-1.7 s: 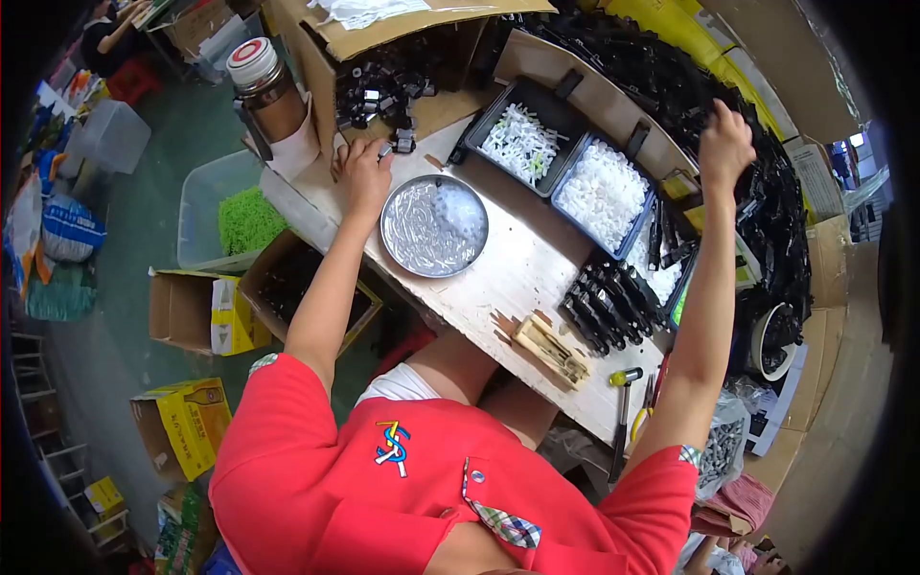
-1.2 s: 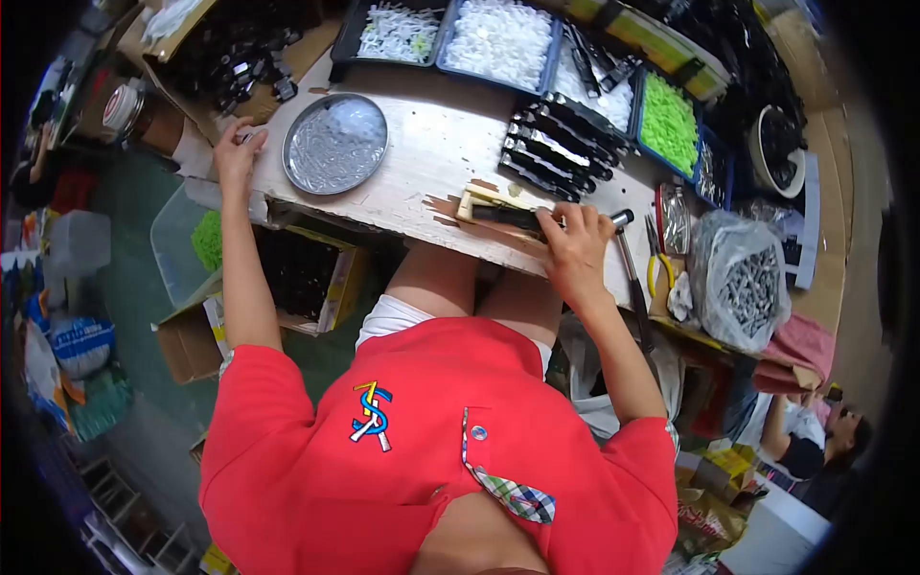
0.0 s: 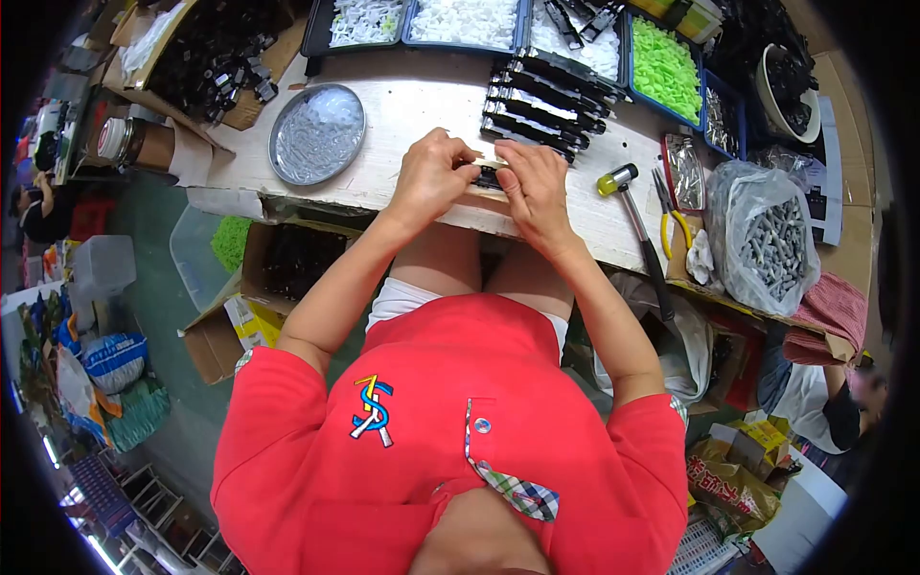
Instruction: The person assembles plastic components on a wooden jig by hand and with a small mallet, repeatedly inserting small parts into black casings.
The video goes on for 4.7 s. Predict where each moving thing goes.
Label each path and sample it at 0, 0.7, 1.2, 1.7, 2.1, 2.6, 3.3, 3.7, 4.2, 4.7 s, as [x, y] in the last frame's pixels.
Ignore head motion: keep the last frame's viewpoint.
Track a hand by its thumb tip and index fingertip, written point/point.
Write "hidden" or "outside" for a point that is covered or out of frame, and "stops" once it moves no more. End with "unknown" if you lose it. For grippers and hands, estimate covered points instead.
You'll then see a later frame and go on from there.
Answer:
black plastic casing base: [490, 177] [491, 179] [518, 181] [518, 181] [518, 181] [518, 181] [518, 181] [501, 179] [483, 177] [501, 181]
small white plastic piece: hidden hidden hidden hidden hidden [506, 179] [496, 168] [494, 163] [478, 169] [479, 173]
left hand: [474, 173]/[470, 160] [468, 165]/[464, 164] [468, 15]/[460, 0] [487, 4]/outside [499, 25]/[500, 25] [506, 183]/[516, 163] [494, 176]/[503, 154] [492, 170]/[500, 154] [468, 155]/[473, 145] [479, 172]/[479, 158]
right hand: [500, 172]/[503, 150] [494, 165]/[498, 162] [683, 167]/[684, 159] [693, 165]/[689, 161] [692, 157]/[691, 151] [530, 187]/[521, 169] [525, 163]/[521, 151] [504, 165]/[506, 159] [495, 172]/[495, 168] [524, 167]/[517, 157]

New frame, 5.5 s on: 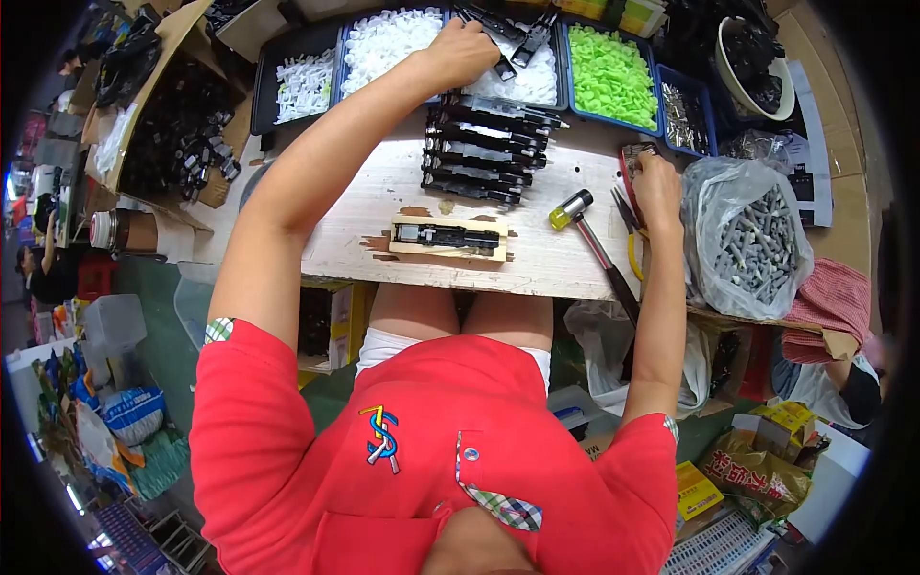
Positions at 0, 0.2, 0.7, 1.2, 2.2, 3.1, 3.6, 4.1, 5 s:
small white plastic piece: hidden hidden [458, 242] [443, 242] [427, 235] [432, 234] [432, 234] [432, 234] hidden
small green plastic piece: hidden hidden hidden hidden hidden hidden hidden [625, 70] [458, 249]
left hand: [466, 62]/[470, 65] [479, 42]/[474, 43] [446, 243]/[449, 235] [432, 253]/[431, 246] [422, 243]/[423, 224] [570, 97]/[567, 96] [584, 87]/[587, 86] [626, 73]/[627, 74] [449, 256]/[459, 243]
right hand: [644, 169]/[641, 165] [654, 171]/[649, 164] [489, 215]/[482, 212] [449, 229]/[444, 226] [448, 244]/[445, 240] [644, 175]/[642, 169] [651, 181]/[648, 176] [660, 176]/[658, 173] [467, 233]/[465, 231]

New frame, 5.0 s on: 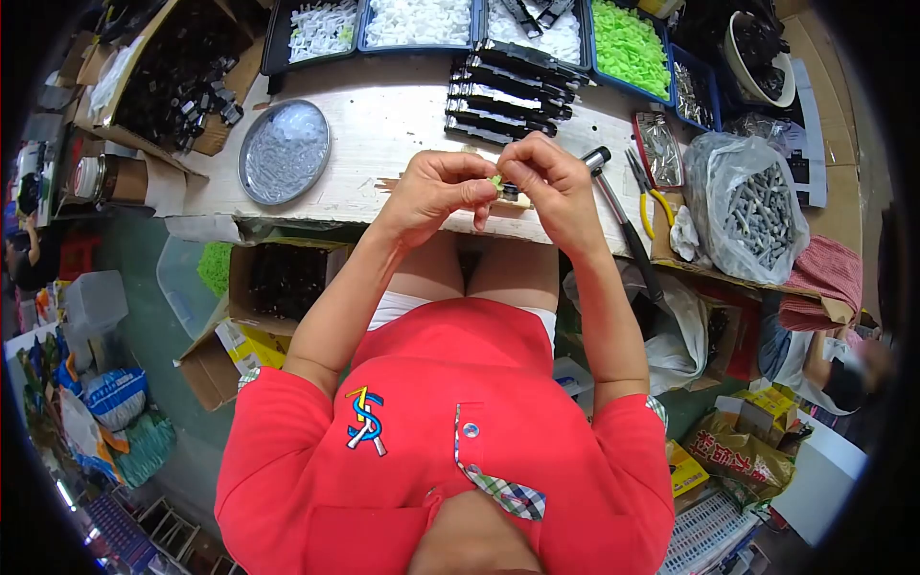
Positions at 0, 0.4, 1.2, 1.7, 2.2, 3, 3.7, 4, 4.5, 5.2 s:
black plastic casing base: [507, 190] [507, 190] [469, 181] [474, 181] [485, 180] [470, 180] stops
small green plastic piece: [496, 183] [471, 170] stops
thin white plastic plunger: hidden hidden hidden hidden hidden hidden [300, 22] [275, 53] [265, 136] [352, 139]
gray cylindrical damper: hidden hidden hidden hidden hidden hidden [784, 188] [778, 180] [708, 162] [488, 161]
left hand: [490, 187]/[498, 176] [457, 173]/[468, 165] [456, 185]/[455, 177] [460, 184]/[462, 174] [466, 187]/[469, 179] [338, 30]/[332, 25] [297, 17]/[297, 12] [273, 56]/[271, 47] [266, 135]/[264, 129] [336, 143]/[342, 131]
right hand: [509, 164]/[506, 163] [485, 173]/[477, 157] [481, 178]/[481, 173] [495, 177]/[492, 174] [661, 174]/[661, 166] [753, 183]/[757, 181] [778, 185]/[781, 180] [774, 186]/[779, 175] [706, 169]/[708, 151] [506, 175]/[499, 152]

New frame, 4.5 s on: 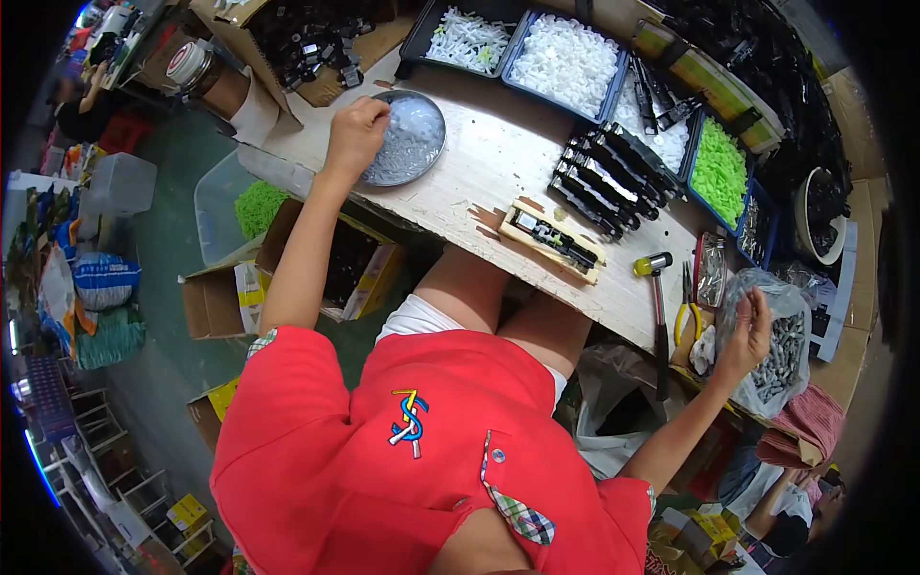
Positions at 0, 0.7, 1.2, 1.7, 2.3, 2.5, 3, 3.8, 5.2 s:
black plastic casing base: [555, 240] [555, 240] [555, 240] [555, 240] [569, 251] [569, 250] [566, 247] [572, 251] [575, 256]
thin white plastic plunger: [385, 116] [485, 165] [554, 209] [557, 224] [576, 248] [574, 245] [563, 237] [566, 241] hidden
gray cylindrical damper: [750, 298] [591, 237] [578, 225] [574, 233] [594, 257] [591, 255] [581, 249] [579, 252] [585, 259]
left hand: [386, 116]/[387, 109] [470, 162]/[479, 154] [540, 200]/[548, 194] [550, 208]/[555, 207] [549, 243]/[557, 228] [552, 244]/[559, 229] [551, 244]/[561, 223] [551, 245]/[551, 244] [541, 240]/[559, 221]
right hand: [746, 303]/[753, 289] [599, 254]/[605, 235] [589, 244]/[592, 229] [591, 254]/[583, 236] [606, 268]/[609, 250] [601, 266]/[606, 247] [592, 260]/[593, 248] [600, 276]/[589, 263] [614, 259]/[627, 233]

